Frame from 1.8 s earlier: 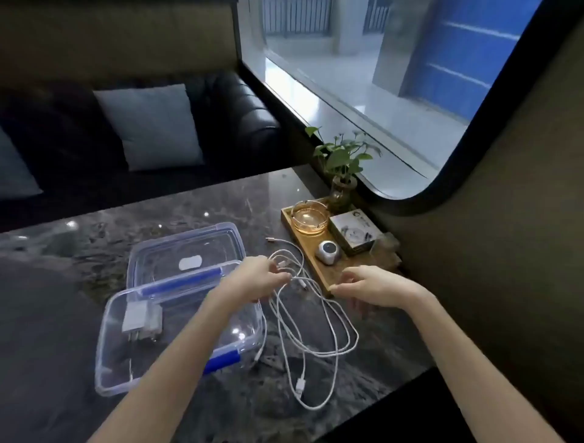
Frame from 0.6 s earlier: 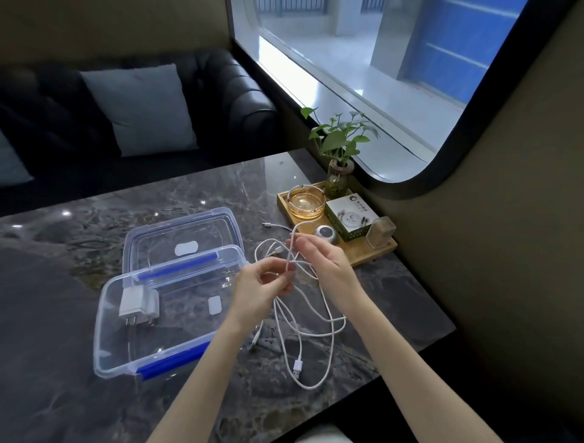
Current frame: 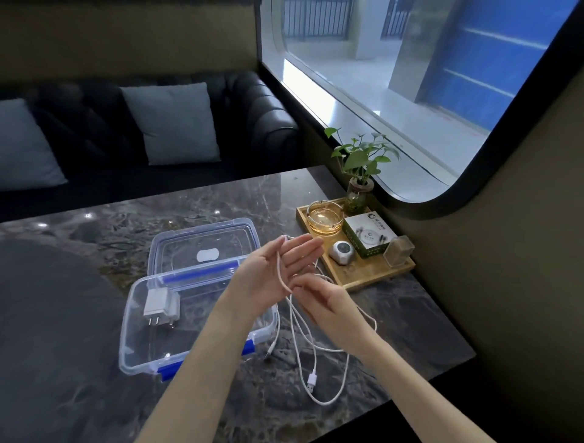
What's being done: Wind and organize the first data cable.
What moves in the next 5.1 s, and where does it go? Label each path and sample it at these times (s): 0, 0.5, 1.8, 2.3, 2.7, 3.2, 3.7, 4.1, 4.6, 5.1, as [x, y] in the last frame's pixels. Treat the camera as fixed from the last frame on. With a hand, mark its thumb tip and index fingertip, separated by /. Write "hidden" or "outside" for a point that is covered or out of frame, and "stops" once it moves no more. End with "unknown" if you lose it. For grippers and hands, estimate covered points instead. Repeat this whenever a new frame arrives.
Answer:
pinkish-white USB cable: [290, 290] [279, 285] [286, 305] [262, 282] [273, 289] [261, 293] [253, 272] [269, 310] [267, 284] [255, 261]
left hand: [283, 237]/[315, 240] [274, 231]/[314, 236] [287, 280]/[311, 298] [245, 251]/[271, 248] [275, 250]/[308, 264] [252, 266]/[278, 271] [242, 235]/[274, 237] [276, 278]/[294, 301] [260, 251]/[288, 255] [250, 230]/[291, 237]
right hand: [295, 289]/[286, 290] [294, 293]/[295, 294] [286, 294]/[296, 300] [262, 286]/[247, 261] [287, 309]/[268, 294] [258, 269]/[264, 268] [274, 312]/[270, 319] [277, 283]/[294, 286] [265, 260]/[267, 276] [269, 308]/[277, 322]

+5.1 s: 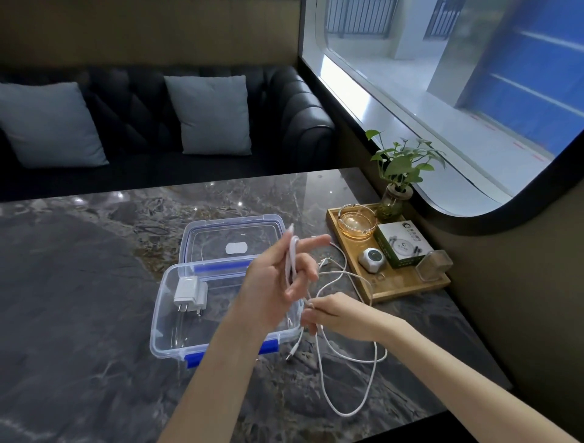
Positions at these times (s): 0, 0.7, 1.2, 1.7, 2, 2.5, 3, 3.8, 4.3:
pinkish-white USB cable: [292, 263] [301, 290] [273, 272] [286, 284] [290, 292] [285, 285] [290, 291] [286, 294] [284, 300]
left hand: [292, 232]/[333, 242] [294, 269]/[319, 282] [259, 248]/[287, 242] [267, 259]/[286, 275] [263, 274]/[290, 285] [270, 278]/[284, 277] [278, 281]/[290, 280] [275, 281]/[287, 289] [273, 289]/[285, 305]
right hand: [300, 312]/[306, 326] [299, 272]/[306, 273] [293, 297]/[293, 307] [298, 285]/[300, 301] [302, 284]/[297, 304] [305, 282]/[294, 286] [284, 304]/[282, 292] [291, 294]/[289, 271] [283, 289]/[279, 280]

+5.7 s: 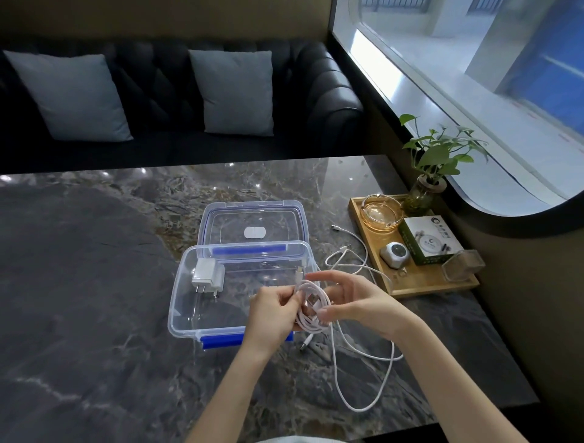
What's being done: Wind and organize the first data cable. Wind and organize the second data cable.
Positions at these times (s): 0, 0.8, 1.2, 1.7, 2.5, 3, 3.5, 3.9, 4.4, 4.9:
pinkish-white USB cable: [312, 305] [305, 339] [299, 388] [285, 384] stops
white USB cable: [345, 352] [345, 352] [345, 352] [345, 352] [345, 352] [378, 282] [409, 255] [425, 228] [418, 225] [349, 230]
left hand: [305, 287]/[313, 292] [295, 335]/[303, 332] [287, 389]/[280, 385] [275, 379]/[266, 375] [313, 282]/[300, 288] [347, 274]/[346, 266] [354, 257]/[342, 262] [357, 216]/[365, 230] [376, 261]/[387, 276] [331, 190]/[345, 188]
right hand: [317, 318]/[303, 281] [316, 342]/[316, 319] [312, 390]/[310, 374] [304, 384]/[300, 370] [372, 323]/[377, 320] [384, 288]/[385, 290] [423, 254]/[414, 252] [441, 226]/[427, 227] [433, 213]/[424, 202] [314, 283]/[298, 280]

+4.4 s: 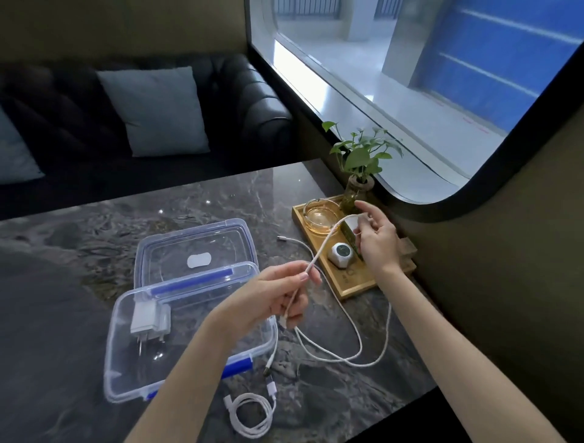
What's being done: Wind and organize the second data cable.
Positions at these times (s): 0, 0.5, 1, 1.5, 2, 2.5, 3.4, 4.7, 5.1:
white USB cable: [324, 248] [259, 266] [259, 286] [266, 283] [253, 273] [246, 288] [230, 257] [214, 233] [216, 246]
left hand: [311, 276]/[324, 288] [259, 211]/[271, 208] [266, 240]/[279, 242] [279, 243]/[313, 271] [257, 217]/[273, 219] [260, 247]/[273, 261] [220, 205]/[231, 206] [215, 203]/[213, 205] [233, 208]/[248, 212]
right hand: [361, 215]/[352, 205] [259, 307]/[244, 306] [278, 282]/[281, 290] [291, 244]/[292, 238] [265, 296]/[254, 294] [268, 270]/[270, 269] [256, 295]/[240, 289] [253, 269]/[251, 262] [246, 260]/[252, 264]

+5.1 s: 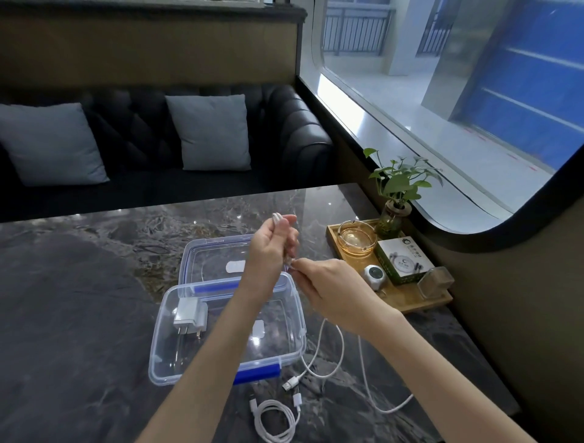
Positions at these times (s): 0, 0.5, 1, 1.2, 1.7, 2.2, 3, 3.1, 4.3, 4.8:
white USB cable: [284, 242] [282, 275] [271, 245] [260, 248] [278, 292] [286, 310] [288, 299] [287, 305] [285, 299] [297, 320]
left hand: [283, 218]/[297, 222] [296, 251]/[293, 285] [256, 215]/[276, 224] [238, 219]/[255, 229] [282, 265]/[297, 300] [284, 275]/[299, 295] [277, 286]/[292, 307] [276, 290]/[287, 315] [273, 291]/[292, 312] [287, 308]/[289, 333]
right hand: [292, 266]/[294, 270] [296, 269]/[297, 261] [300, 272]/[287, 271] [283, 290]/[273, 298] [284, 275]/[291, 267] [289, 278]/[283, 294] [293, 269]/[295, 294] [297, 267]/[301, 287] [289, 288]/[283, 284] [305, 278]/[308, 299]

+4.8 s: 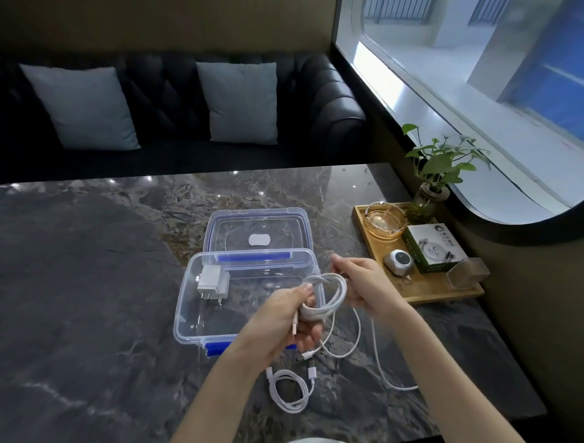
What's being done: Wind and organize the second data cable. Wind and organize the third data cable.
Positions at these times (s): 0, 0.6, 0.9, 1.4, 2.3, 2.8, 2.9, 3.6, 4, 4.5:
white USB cable: [322, 296] [297, 297] [281, 340] [237, 389] [264, 388] stops
off-white USB cable: [367, 340] [367, 340] [367, 340] [367, 340] [367, 340] [367, 340] [367, 340] [395, 322] [410, 328] [389, 294]
left hand: [311, 284]/[312, 308] [284, 286]/[294, 308] [276, 332]/[281, 347] [225, 383]/[226, 389] [271, 332]/[266, 339] [339, 362]/[346, 353] [338, 352]/[344, 342] [326, 358]/[342, 348] [377, 301]/[386, 304] [368, 229]/[384, 238]
right hand: [331, 255]/[332, 277] [317, 289]/[307, 300] [298, 333]/[293, 334] [253, 376]/[255, 381] [299, 339]/[293, 333] [373, 368]/[387, 355] [379, 368]/[389, 360] [389, 354]/[400, 338] [386, 304]/[390, 282] [371, 266]/[361, 270]

